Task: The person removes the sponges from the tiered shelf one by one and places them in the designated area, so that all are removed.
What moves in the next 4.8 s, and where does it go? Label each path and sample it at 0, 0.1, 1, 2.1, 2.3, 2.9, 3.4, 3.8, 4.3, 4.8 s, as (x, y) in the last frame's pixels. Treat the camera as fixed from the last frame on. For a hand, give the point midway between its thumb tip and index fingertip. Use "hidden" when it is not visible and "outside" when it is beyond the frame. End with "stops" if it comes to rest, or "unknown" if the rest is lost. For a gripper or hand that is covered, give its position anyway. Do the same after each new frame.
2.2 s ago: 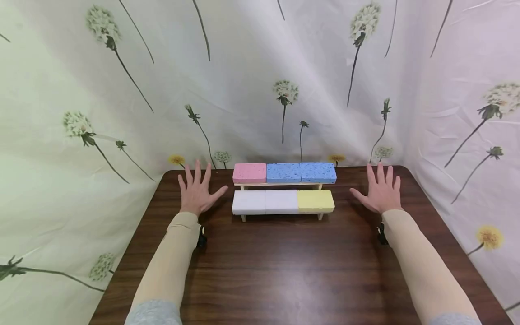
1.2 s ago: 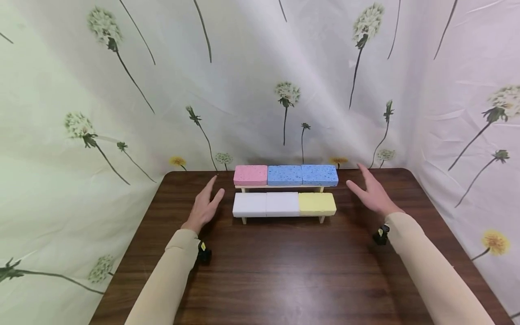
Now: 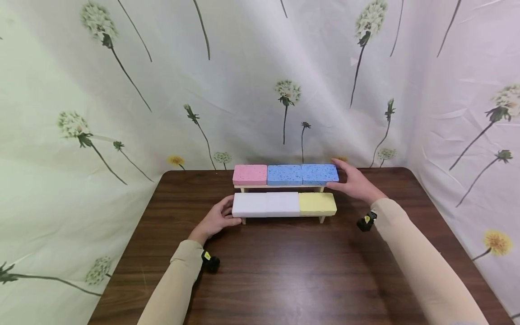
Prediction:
blue sponge: (320, 173) (320, 174) (331, 172) (351, 174) (352, 177) (349, 189) (348, 191) stops
right hand: (318, 172) (317, 172) (329, 172) (350, 173) (351, 176) (346, 187) (345, 189) stops

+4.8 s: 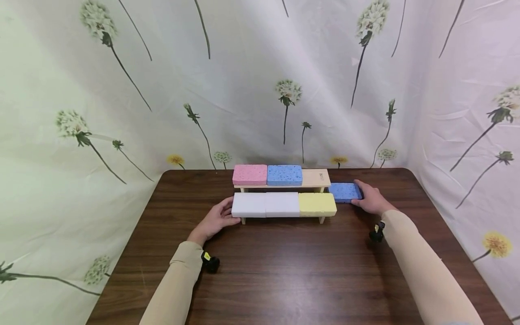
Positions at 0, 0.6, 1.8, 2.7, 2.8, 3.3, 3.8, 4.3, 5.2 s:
blue sponge: (284, 174) (284, 174) (284, 174) (285, 175) (285, 175) (285, 174) (290, 173) (303, 170) (326, 169)
right hand: (343, 189) (339, 179) (298, 173) (286, 174) (285, 174) (286, 174) (291, 172) (304, 169) (327, 168)

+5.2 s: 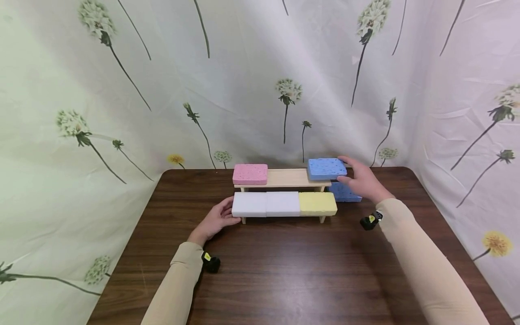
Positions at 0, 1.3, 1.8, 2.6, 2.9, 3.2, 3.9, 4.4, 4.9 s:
blue sponge: (327, 168) (353, 170) (361, 174) (374, 182) (377, 184) (380, 187) (378, 192) stops
right hand: (327, 167) (354, 169) (361, 173) (374, 181) (378, 183) (381, 186) (380, 192) stops

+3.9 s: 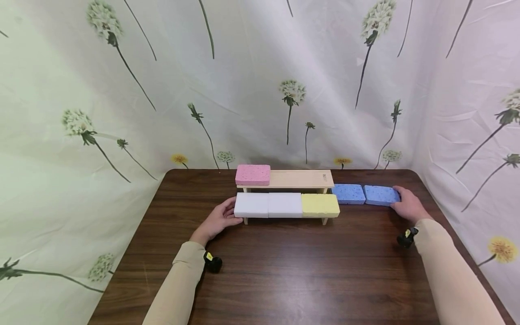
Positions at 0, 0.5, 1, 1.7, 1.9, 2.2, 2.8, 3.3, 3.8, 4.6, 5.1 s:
right hand: (383, 195) (380, 195) (379, 194) (379, 193) (379, 193) (380, 193) (376, 187) (357, 177) (325, 170) (284, 167) (267, 168)

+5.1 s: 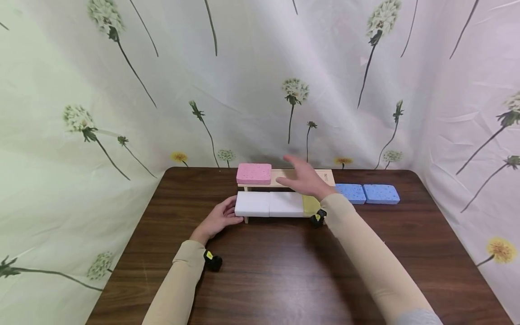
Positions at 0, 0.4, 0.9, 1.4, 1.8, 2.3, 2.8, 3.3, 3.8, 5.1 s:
pink sponge: (254, 173) (254, 173) (254, 173) (256, 172) (262, 171) (274, 169) (290, 169) (306, 173) (319, 175) (359, 180)
right hand: (269, 167) (261, 170) (255, 172) (256, 172) (263, 171) (274, 170) (291, 170) (306, 173) (320, 176) (360, 182)

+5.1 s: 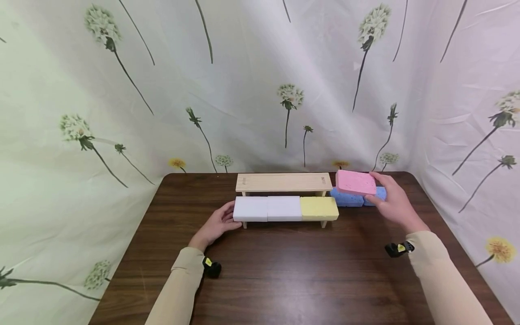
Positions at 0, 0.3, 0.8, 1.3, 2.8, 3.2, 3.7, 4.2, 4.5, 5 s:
pink sponge: (356, 182) (360, 190) (364, 199) (362, 209) (354, 216) stops
right hand: (357, 184) (361, 191) (365, 201) (362, 209) (352, 216) (352, 215) (352, 214) (354, 213) (352, 209) (331, 206)

